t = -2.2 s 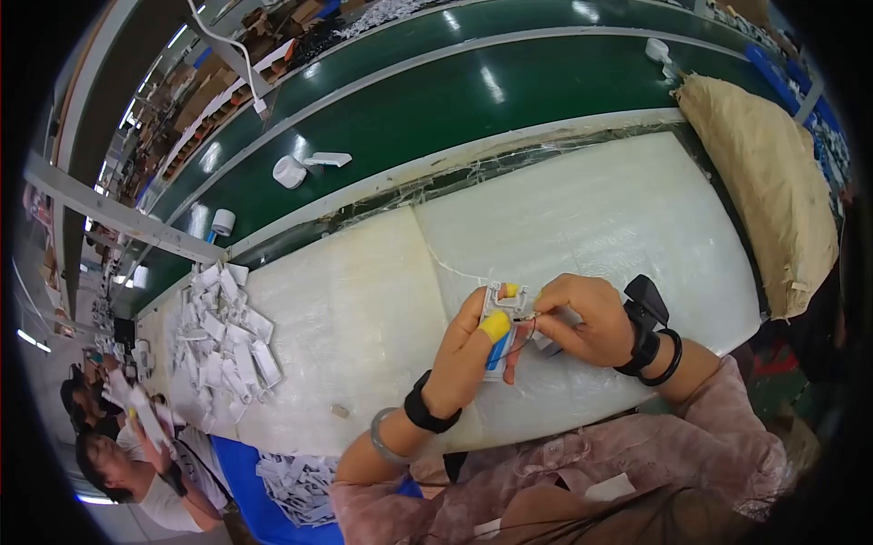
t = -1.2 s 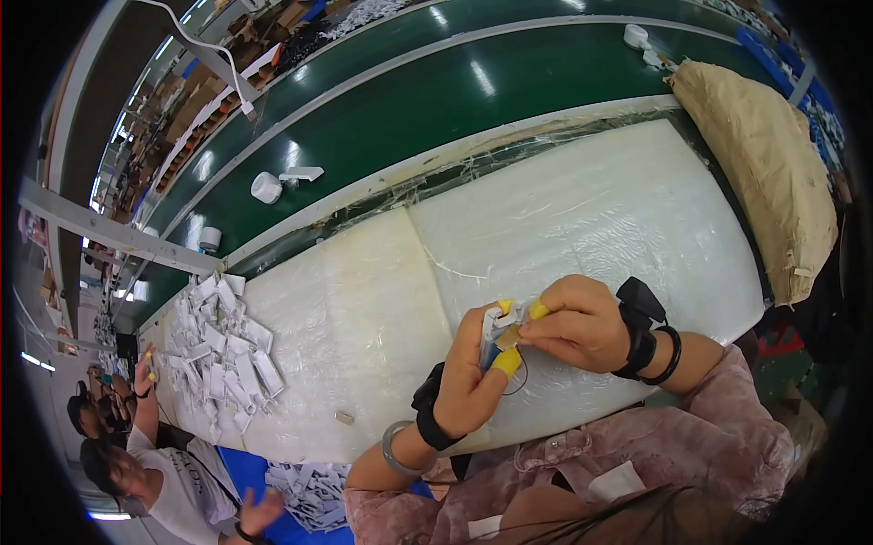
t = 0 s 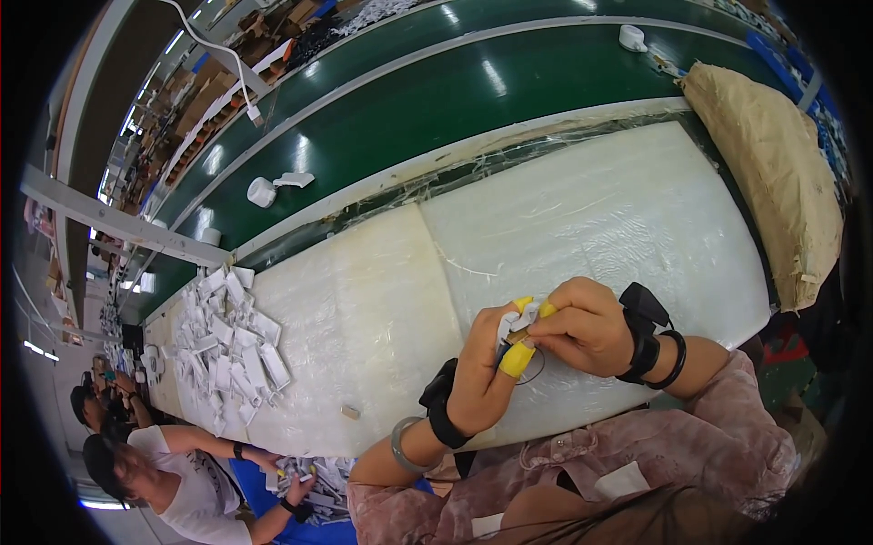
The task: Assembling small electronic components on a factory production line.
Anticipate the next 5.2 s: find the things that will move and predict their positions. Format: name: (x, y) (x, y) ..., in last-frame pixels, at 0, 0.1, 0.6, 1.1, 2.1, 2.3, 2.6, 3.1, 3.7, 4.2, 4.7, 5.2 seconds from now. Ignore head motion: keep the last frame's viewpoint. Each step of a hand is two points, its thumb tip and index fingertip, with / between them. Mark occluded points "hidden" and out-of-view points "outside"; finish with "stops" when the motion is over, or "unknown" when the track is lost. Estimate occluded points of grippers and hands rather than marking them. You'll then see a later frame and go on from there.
white mini fan with open handle and blue battery: (516, 327) (515, 327) (506, 321) (480, 311) (487, 287) (493, 292) (510, 301) (522, 315) (518, 330) (500, 345) (474, 323) (475, 326)
left hand: (521, 352)/(516, 313) (521, 351)/(518, 314) (499, 324)/(509, 294) (465, 303)/(477, 282) (460, 305)/(472, 279) (473, 312)/(485, 282) (488, 320)/(507, 294) (497, 322)/(522, 307) (504, 322)/(516, 295) (496, 308)/(510, 293) (456, 292)/(468, 264) (473, 308)/(454, 263)
right hand: (536, 341)/(537, 333) (539, 341)/(536, 333) (541, 326)/(533, 314) (543, 330)/(529, 312) (564, 285)/(529, 227) (552, 306)/(529, 238) (559, 299)/(533, 225) (554, 299)/(527, 241) (536, 313)/(522, 255) (530, 333)/(521, 262) (536, 349)/(511, 308) (519, 389)/(493, 324)

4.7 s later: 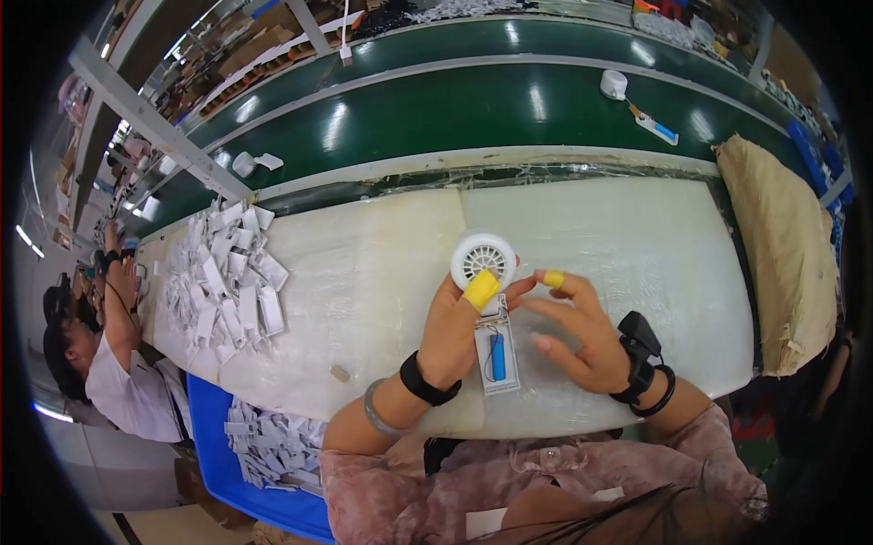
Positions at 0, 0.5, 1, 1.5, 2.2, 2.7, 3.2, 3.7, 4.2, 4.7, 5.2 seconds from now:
white mini fan with open handle and blue battery: (492, 308) (495, 309) (469, 316) (479, 304) (483, 296) (475, 293) (473, 292) (472, 293) (476, 288) (477, 293) (501, 277)
left hand: (486, 273)/(498, 253) (500, 290)/(488, 248) unknown
right hand: (545, 345)/(532, 300) (521, 381)/(512, 311) (491, 379)/(493, 305) (512, 357)/(493, 322) (507, 351)/(508, 290) (507, 350)/(497, 291) (506, 352)/(500, 295) (506, 343)/(499, 290) (506, 339)/(505, 287) (515, 365)/(515, 297) (559, 302)/(552, 260)

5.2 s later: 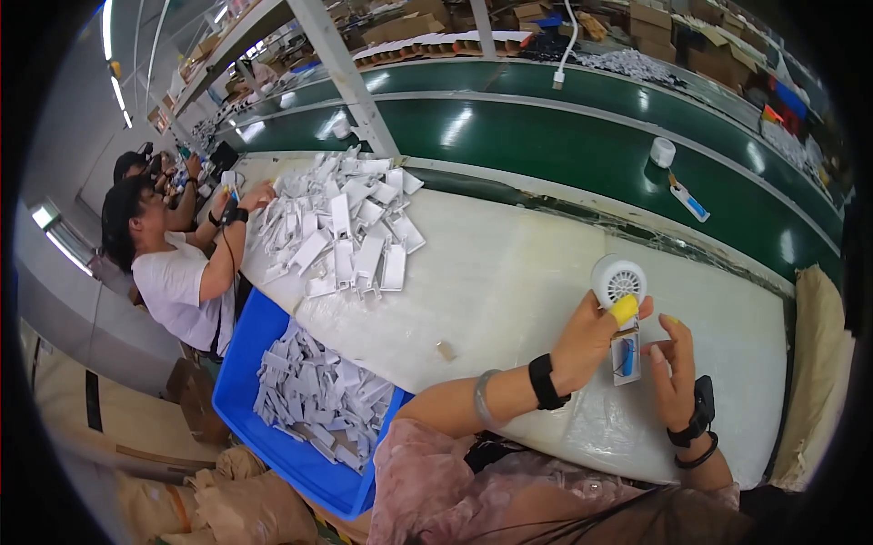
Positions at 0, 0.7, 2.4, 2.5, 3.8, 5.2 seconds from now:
white mini fan with open handle and blue battery: (625, 319) (617, 288) (611, 316) (614, 316) (631, 318) (608, 316)
white mini fan with open handle and blue battery: (677, 183) (677, 183) (627, 170) (627, 169) (661, 327) (652, 319)
left hand: (624, 303)/(632, 288) (641, 293)/(646, 280) (608, 302)/(619, 286) (611, 305)/(621, 290) (624, 309)/(638, 297) (605, 289)/(616, 282)
right hand: (657, 356)/(663, 320) (613, 332)/(600, 295) (646, 206)/(656, 194) (647, 205)/(659, 196) (678, 376)/(696, 343) (694, 410)/(697, 406)

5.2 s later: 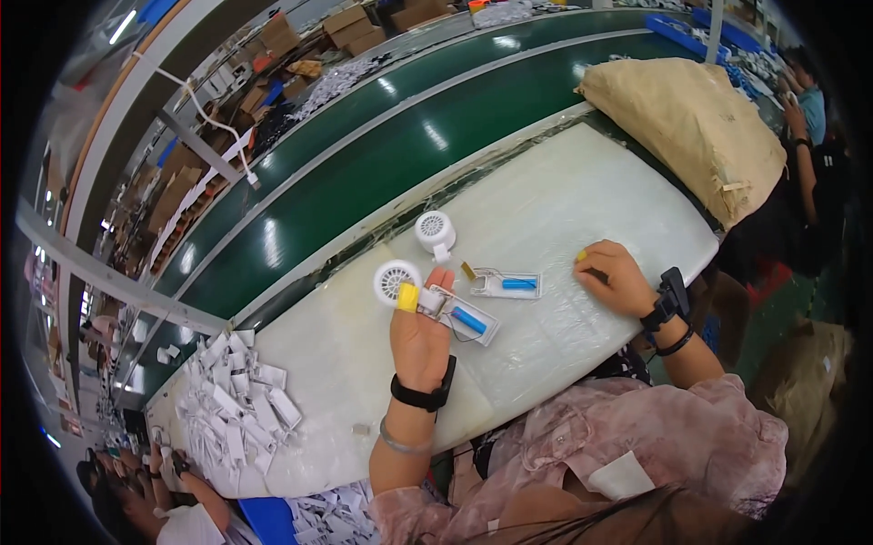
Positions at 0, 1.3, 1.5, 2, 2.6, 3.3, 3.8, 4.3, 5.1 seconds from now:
white mini fan with open handle and blue battery: (432, 301) (431, 257) (440, 259) (432, 272) (398, 294) (399, 296) (389, 300) (391, 298) (404, 296)
white plastic handle cover: hidden hidden (275, 400) (271, 393) (395, 272) (451, 286) (441, 325) (434, 305) (433, 303)
left hand: (405, 289)/(416, 272) (420, 261)/(430, 251) (431, 248)/(437, 238) (422, 262)/(432, 246) (391, 277)/(397, 260) (385, 292)/(393, 273) (375, 298)/(376, 281) (373, 299)/(374, 280) (397, 297)/(383, 278)
right hand: (585, 276)/(584, 271) (294, 423)/(295, 390) (291, 415)/(282, 374) (290, 403)/(280, 381) (394, 256)/(386, 285) (457, 312)/(448, 274) (452, 347)/(439, 302) (442, 333)/(435, 288) (440, 329)/(430, 280)

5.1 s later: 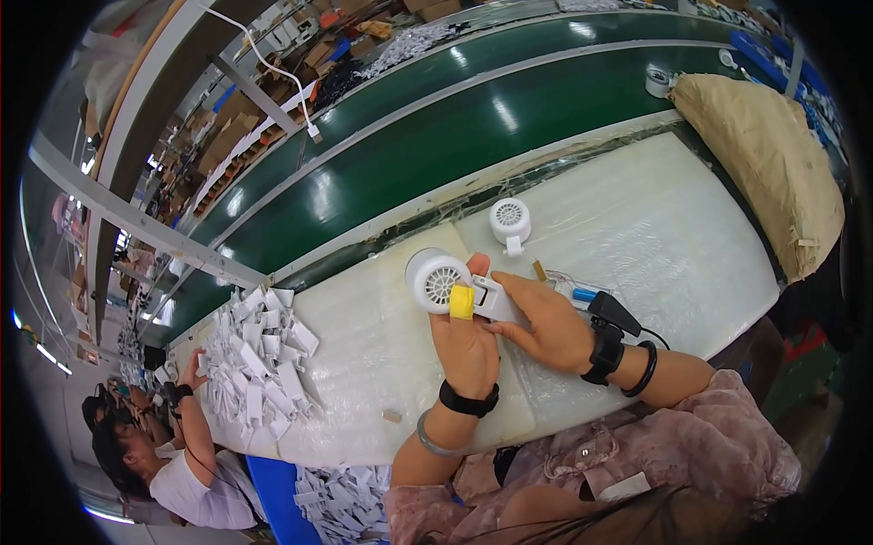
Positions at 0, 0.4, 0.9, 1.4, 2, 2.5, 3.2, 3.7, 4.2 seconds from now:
white mini fan with open handle and blue battery: (472, 293) (476, 286) (454, 290) (421, 284) (342, 200) (362, 174) (305, 216) stops
white plastic handle cover: (499, 302) (509, 300) (499, 305) (463, 295) (362, 217) (337, 222) (304, 230) stops
left hand: (460, 288)/(447, 263) (483, 290)/(452, 255) (462, 285)/(440, 255) (421, 277)/(410, 256) (346, 199)/(346, 189) (365, 182)/(349, 172) (460, 261)/(451, 239) (505, 297)/(503, 271) (506, 301)/(508, 281)
right hand: (499, 328)/(498, 274) (502, 327)/(501, 268) (510, 320)/(516, 322) (510, 325)/(509, 302) (495, 384)/(490, 374) (596, 364)/(594, 356) (596, 384)/(593, 372) (515, 376)/(513, 364) (505, 380)/(502, 368)

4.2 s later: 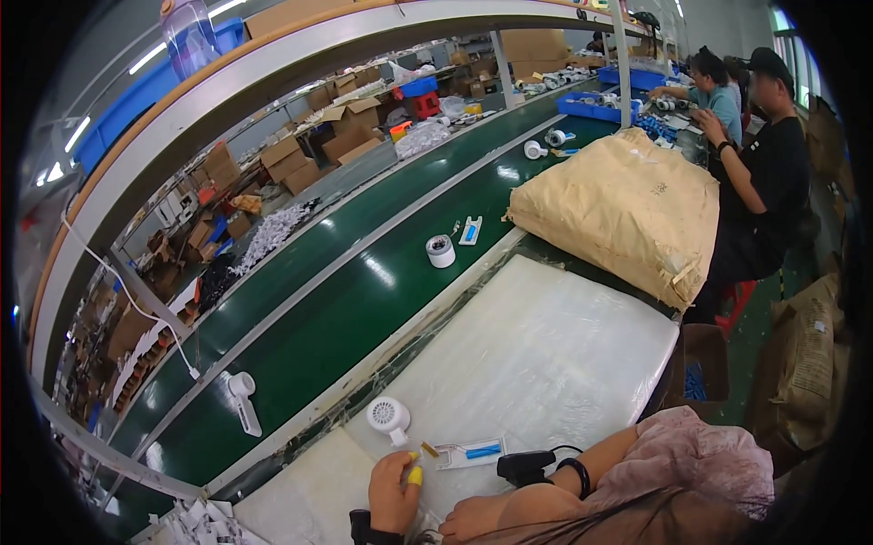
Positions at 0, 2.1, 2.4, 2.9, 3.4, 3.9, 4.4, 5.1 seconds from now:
white mini fan with open handle and blue battery: (430, 446) (430, 446) (430, 446) (430, 446) (436, 446) (416, 444) (432, 473) (435, 478)
left hand: (417, 474)/(411, 458) (416, 479)/(413, 461) (417, 476)/(415, 456) (417, 478)/(416, 457) (429, 463)/(428, 451) (438, 450)/(434, 441) (446, 486)/(451, 474) (401, 449)/(418, 449)

